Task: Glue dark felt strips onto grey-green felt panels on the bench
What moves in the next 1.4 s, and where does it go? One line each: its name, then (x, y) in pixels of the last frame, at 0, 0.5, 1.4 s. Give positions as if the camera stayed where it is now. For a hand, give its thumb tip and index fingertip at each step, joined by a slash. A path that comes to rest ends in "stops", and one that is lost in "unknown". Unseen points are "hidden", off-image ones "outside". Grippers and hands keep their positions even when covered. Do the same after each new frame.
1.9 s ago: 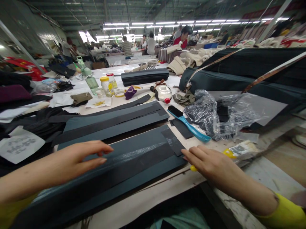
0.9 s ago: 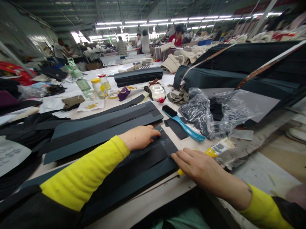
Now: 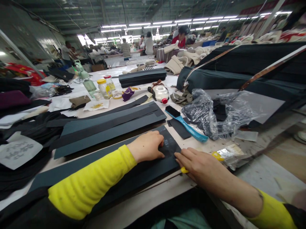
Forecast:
long dark felt strip: (117, 181) (117, 177) (122, 164)
left hand: (164, 156)/(161, 147) (165, 156)/(168, 145) (169, 137)/(163, 140)
right hand: (187, 161)/(177, 158) (181, 158)/(179, 153) (183, 149)/(186, 153)

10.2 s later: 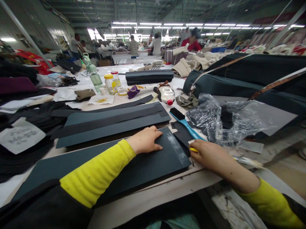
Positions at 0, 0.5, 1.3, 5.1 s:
yellow-handled glue brush: (229, 159) (266, 168) (232, 164) (77, 127)
short dark felt strip: (184, 135) (193, 141) (177, 148) hidden
left hand: (163, 149)/(163, 136) (190, 122)/(187, 131) (170, 139)/(173, 129) (50, 220)/(60, 200)
right hand: (194, 149)/(194, 153) (215, 160)/(208, 164) (203, 164)/(188, 159) (70, 123)/(75, 127)

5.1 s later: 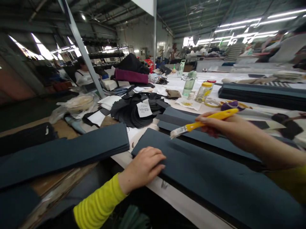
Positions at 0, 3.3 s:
yellow-handled glue brush: (203, 122) outside
long dark felt strip: (206, 129) (213, 129)
left hand: (166, 169)/(169, 161) (194, 130)/(194, 130)
right hand: (201, 117)/(200, 121) outside

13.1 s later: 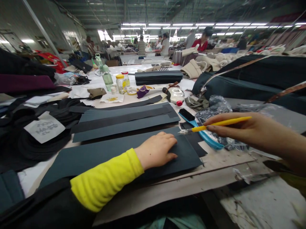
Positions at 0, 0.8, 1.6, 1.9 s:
yellow-handled glue brush: (215, 125) hidden (247, 152) (243, 160)
short dark felt strip: (193, 136) (193, 136) (197, 137) (194, 147)
left hand: (176, 159)/(176, 146) (178, 160)/(177, 146) (194, 132)/(189, 133) (187, 136)/(189, 130)

